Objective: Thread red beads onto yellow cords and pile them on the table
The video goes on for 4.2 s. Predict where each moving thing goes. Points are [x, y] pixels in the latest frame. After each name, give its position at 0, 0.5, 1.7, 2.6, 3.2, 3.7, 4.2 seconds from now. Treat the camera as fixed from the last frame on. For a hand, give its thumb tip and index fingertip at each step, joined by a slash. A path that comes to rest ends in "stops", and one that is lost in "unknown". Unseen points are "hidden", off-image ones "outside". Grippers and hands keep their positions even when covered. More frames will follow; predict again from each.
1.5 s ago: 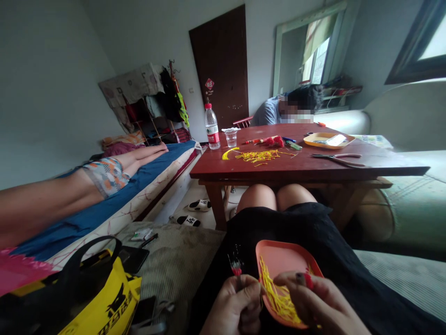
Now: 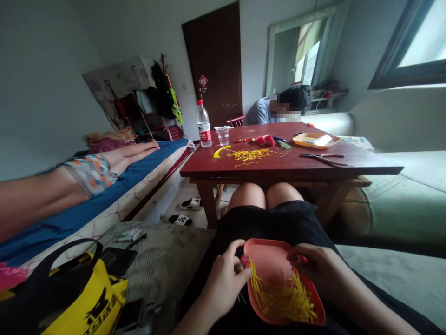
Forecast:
red lighter: [302, 260] [308, 256] hidden hidden hidden hidden [293, 269]
bunch of red beads on thin pins: [245, 262] [242, 260] [246, 264] [244, 264] [244, 264] [249, 262] [234, 255]
left hand: [249, 270]/[247, 244] [251, 268]/[253, 255] [256, 277]/[261, 278] [254, 275]/[259, 277] [254, 276]/[259, 278] [261, 278]/[263, 271] [259, 261]/[257, 274]
right hand: [295, 262]/[290, 268] [308, 254]/[302, 265] [307, 276]/[301, 286] [298, 278]/[295, 289] [297, 276]/[290, 284] [291, 274]/[285, 281] [278, 274]/[270, 272]

